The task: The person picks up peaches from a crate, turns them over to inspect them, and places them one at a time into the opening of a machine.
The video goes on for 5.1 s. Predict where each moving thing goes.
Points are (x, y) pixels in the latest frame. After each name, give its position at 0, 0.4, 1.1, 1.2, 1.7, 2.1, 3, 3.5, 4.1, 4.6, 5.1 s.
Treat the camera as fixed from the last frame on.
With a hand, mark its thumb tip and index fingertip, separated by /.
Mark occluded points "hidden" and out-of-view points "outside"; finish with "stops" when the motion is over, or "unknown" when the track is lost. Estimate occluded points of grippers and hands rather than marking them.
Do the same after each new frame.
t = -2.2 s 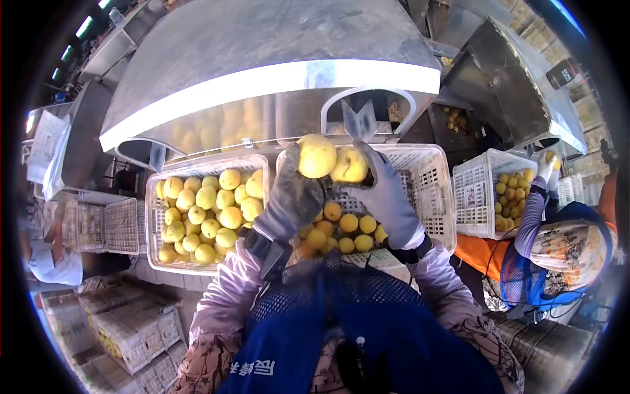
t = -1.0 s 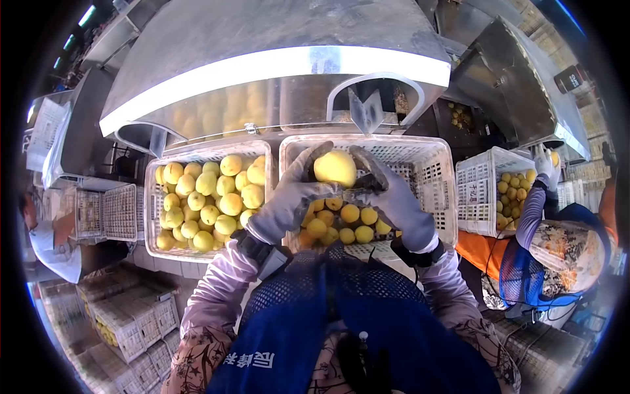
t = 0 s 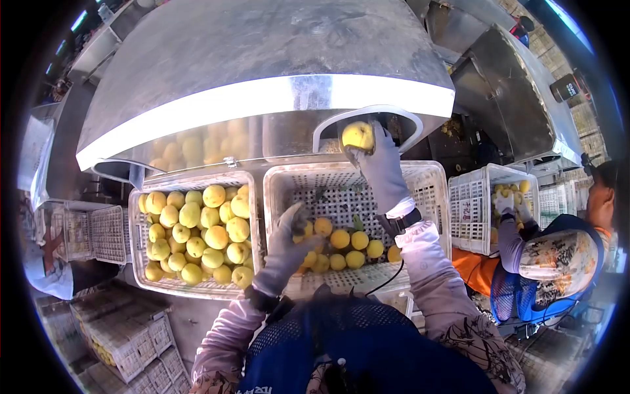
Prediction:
yellow peach: (359, 240) (359, 240) (375, 207) (383, 200) (378, 187) (360, 141) hidden hidden hidden hidden hidden
yellow peach: (340, 238) (340, 238) (344, 203) (348, 195) (342, 188) (286, 208) (328, 212) (361, 155) hidden hidden hidden
orange-yellow peach: (323, 228) (323, 228) (334, 223) (341, 221) (340, 225) (290, 242) (307, 243) (298, 234) (288, 236) (326, 211) (352, 187)
left hand: (320, 241)/(301, 204) (334, 237)/(327, 209) (351, 202)/(345, 194) (353, 214)/(353, 190) (338, 198)/(347, 183) (295, 241)/(286, 207) (305, 226)/(319, 196) (299, 227)/(304, 189) (301, 247)/(287, 215) (315, 208)/(321, 189) (334, 182)/(341, 194)
right hand: (348, 146)/(370, 121) (369, 204)/(381, 182) (383, 201)/(374, 203) (398, 190)/(381, 194) (363, 204)/(385, 165) (348, 150)/(368, 124) (346, 214)/(343, 185) (344, 173)/(364, 136) (350, 146)/(374, 120) (342, 239)/(348, 190) (345, 206)/(360, 163)

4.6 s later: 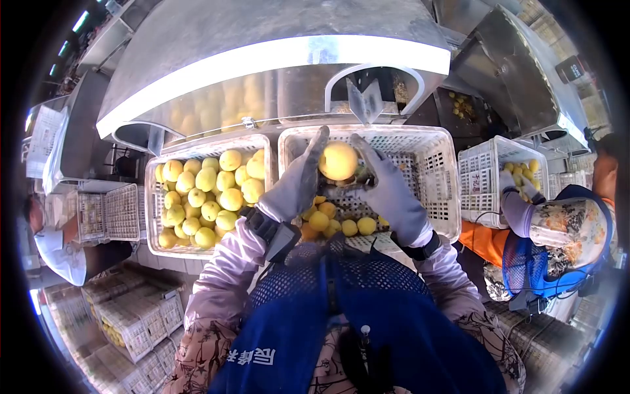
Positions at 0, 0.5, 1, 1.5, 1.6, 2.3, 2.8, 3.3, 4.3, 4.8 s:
orange-yellow peach: (338, 162) (362, 136) (367, 86) hidden hidden hidden hidden hidden hidden hidden
yellow peach: (384, 220) (384, 220) (384, 220) (384, 220) (386, 217) (379, 168) (373, 167) (376, 108) hidden hidden
yellow peach with leaf: hidden hidden hidden hidden hidden (355, 157) (325, 152) (305, 150) (342, 165) (356, 171)
orange-yellow peach: hidden hidden hidden hidden hidden (348, 184) (320, 191) (305, 192) (305, 202) (320, 191)
left hand: (327, 155)/(332, 142) (343, 124)/(351, 140) (305, 198)/(311, 201) (336, 198)/(320, 173) (332, 198)/(320, 175) (347, 175)/(349, 146) (329, 183)/(311, 135) (317, 182)/(296, 142) (314, 174)/(317, 142) (333, 177)/(342, 146)
right hand: (352, 183)/(357, 136) (355, 153)/(368, 114) (355, 88)/(373, 75) (392, 209)/(399, 197) (386, 211)/(392, 203) (391, 160)/(378, 155) (368, 182)/(380, 146) (361, 116)/(383, 95) (366, 180)/(357, 155) (389, 160)/(364, 149)

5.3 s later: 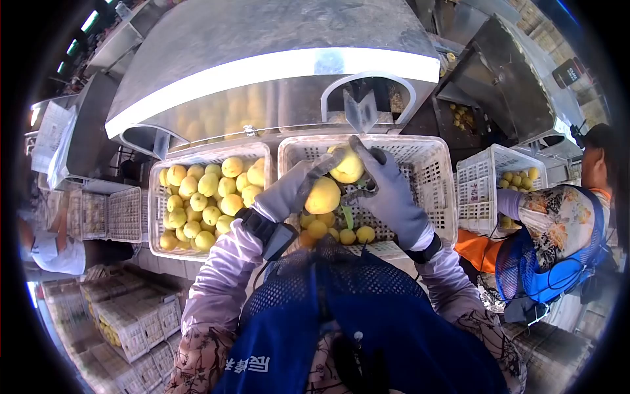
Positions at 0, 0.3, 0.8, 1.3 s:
yellow peach with leaf: (346, 164) (363, 130) (364, 96) hidden
orange-yellow peach: (322, 195) (334, 166) (307, 215) (328, 170)
left hand: (337, 185)/(346, 147) (347, 133)/(357, 142) (311, 211)/(316, 179) (321, 185)/(327, 139)
right hand: (360, 191)/(353, 140) (354, 142)/(369, 115) (349, 90)/(368, 87) (331, 185)/(336, 146)

